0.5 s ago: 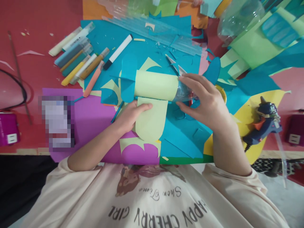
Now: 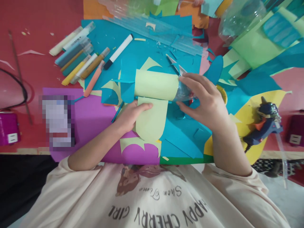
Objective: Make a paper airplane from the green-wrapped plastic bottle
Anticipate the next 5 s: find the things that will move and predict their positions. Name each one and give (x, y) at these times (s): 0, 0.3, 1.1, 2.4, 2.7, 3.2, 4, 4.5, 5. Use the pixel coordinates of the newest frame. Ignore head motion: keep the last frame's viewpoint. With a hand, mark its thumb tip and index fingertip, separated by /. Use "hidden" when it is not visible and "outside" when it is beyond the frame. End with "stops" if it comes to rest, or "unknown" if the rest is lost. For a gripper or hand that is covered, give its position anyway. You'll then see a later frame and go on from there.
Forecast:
green-wrapped plastic bottle with teal tail: (161, 85) (161, 85) (160, 84) (160, 85) (160, 85) (159, 84) (159, 85) (159, 85) (174, 65)
light green paper wing: (152, 118) (152, 118) (151, 118) (151, 118) (151, 118) (151, 119) (151, 119) (150, 119) (151, 91)
left hand: (156, 103)/(154, 102) (156, 103)/(154, 102) (153, 103)/(153, 101) (152, 103)/(151, 102) (153, 103)/(150, 101) (152, 103)/(149, 102) (153, 103)/(148, 102) (152, 102)/(147, 103) (138, 88)/(142, 95)
right hand: (179, 99)/(171, 78) (179, 98)/(171, 78) (179, 98)/(174, 82) (179, 98)/(174, 84) (178, 98)/(174, 83) (178, 98)/(174, 84) (179, 98)/(173, 84) (178, 99)/(172, 84) (183, 92)/(190, 67)

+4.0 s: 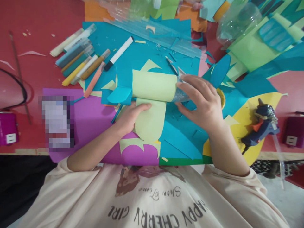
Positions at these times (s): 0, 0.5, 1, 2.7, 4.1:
green-wrapped plastic bottle with teal tail: (159, 87) (159, 87) (173, 68) (167, 61) (163, 53)
light green paper wing: (151, 120) (150, 120) (151, 93) (141, 49) (135, 39)
light green paper wing: hidden hidden (137, 124) hidden (158, 113)
left hand: (152, 104)/(148, 103) (152, 104)/(147, 105) (138, 90)/(142, 96) unknown
right hand: (178, 100)/(173, 86) (177, 101)/(172, 86) (182, 93)/(189, 69) (162, 99)/(160, 77) (166, 114)/(157, 115)

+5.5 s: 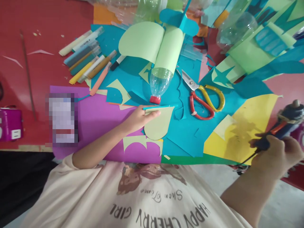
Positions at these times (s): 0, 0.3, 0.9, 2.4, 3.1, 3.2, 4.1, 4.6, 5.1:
light green paper wing: (158, 123) (157, 125) (155, 128) (154, 127) (154, 127) (154, 127) (155, 125) (155, 124) (155, 123)
dark blue hot glue gun: (284, 125) (230, 123) (184, 124) (183, 123) (187, 123) (188, 123) (193, 122) (195, 122) (198, 121)
left hand: (161, 113)/(152, 119) (160, 113)/(160, 115) (153, 116)/(160, 110) (154, 116)/(160, 110) (158, 114)/(161, 110) (158, 113)/(161, 110) (160, 113)/(164, 108) (160, 113)/(166, 109) (159, 112)/(166, 104)
right hand: (263, 136)/(267, 138) (217, 138)/(218, 126) (173, 134)/(172, 138) (172, 132)/(175, 137) (177, 132)/(178, 136) (177, 131)/(179, 137) (181, 131)/(185, 138) (182, 130)/(185, 136) (183, 128)/(186, 135)

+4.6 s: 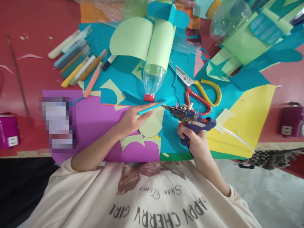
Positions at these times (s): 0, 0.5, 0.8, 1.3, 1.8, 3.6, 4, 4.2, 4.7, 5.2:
green-wrapped plastic bottle with teal tail: (160, 51) (160, 51) (160, 51) (160, 51) (160, 51) (160, 51) (160, 51) (160, 51) (160, 51) (156, 56)
light green paper wing: (133, 38) (133, 38) (133, 38) (133, 38) (133, 38) (133, 38) (133, 38) (133, 38) (133, 38) (120, 47)
light green paper wing: (152, 123) (151, 122) (151, 121) (151, 121) (151, 121) hidden (155, 120) (156, 122) (203, 104) (210, 106)
dark blue hot glue gun: (191, 119) (192, 118) (194, 118) (195, 117) (198, 117) hidden (259, 120) stops
left hand: (156, 111)/(162, 107) (154, 111)/(162, 102) (153, 111)/(160, 101) (152, 111)/(159, 102) (152, 110)/(158, 102) unknown
right hand: (179, 127)/(183, 134) (180, 126)/(184, 133) (181, 125)/(185, 133) (183, 124)/(186, 132) (185, 124)/(188, 131) unknown

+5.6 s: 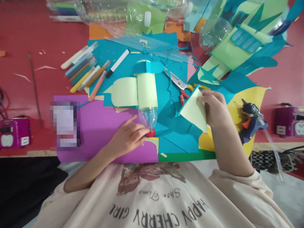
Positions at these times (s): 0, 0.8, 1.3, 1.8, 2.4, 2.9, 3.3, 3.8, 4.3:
light green paper wing: (195, 110) (177, 99) (173, 98) stops
left hand: (146, 134)/(149, 132) (150, 117)/(152, 105) (150, 120)/(153, 105) stops
right hand: (197, 99)/(197, 99) (158, 92)/(164, 92) (156, 89)/(160, 92) (156, 88)/(159, 93) (156, 89)/(159, 93) (156, 89)/(159, 94) (155, 89)/(159, 94) stops

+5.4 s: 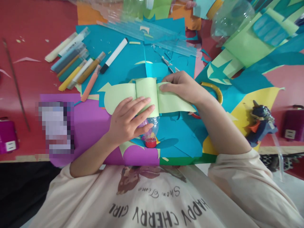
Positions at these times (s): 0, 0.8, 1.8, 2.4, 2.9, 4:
light green paper wing: (120, 95) (120, 95) (119, 96) (119, 96) (119, 96) (126, 107)
light green paper wing: (175, 99) (175, 100) (176, 98) (175, 98) (175, 98) (182, 99)
left hand: (153, 125)/(155, 108) (153, 125)/(155, 108) (153, 124)/(158, 108) (154, 124)/(157, 107) (156, 124)/(157, 108) (143, 88)/(136, 94)
right hand: (158, 88)/(163, 93) (158, 88)/(162, 93) (169, 129)/(161, 121) (165, 131)/(156, 114) (163, 132)/(155, 114) (146, 130)/(141, 110)

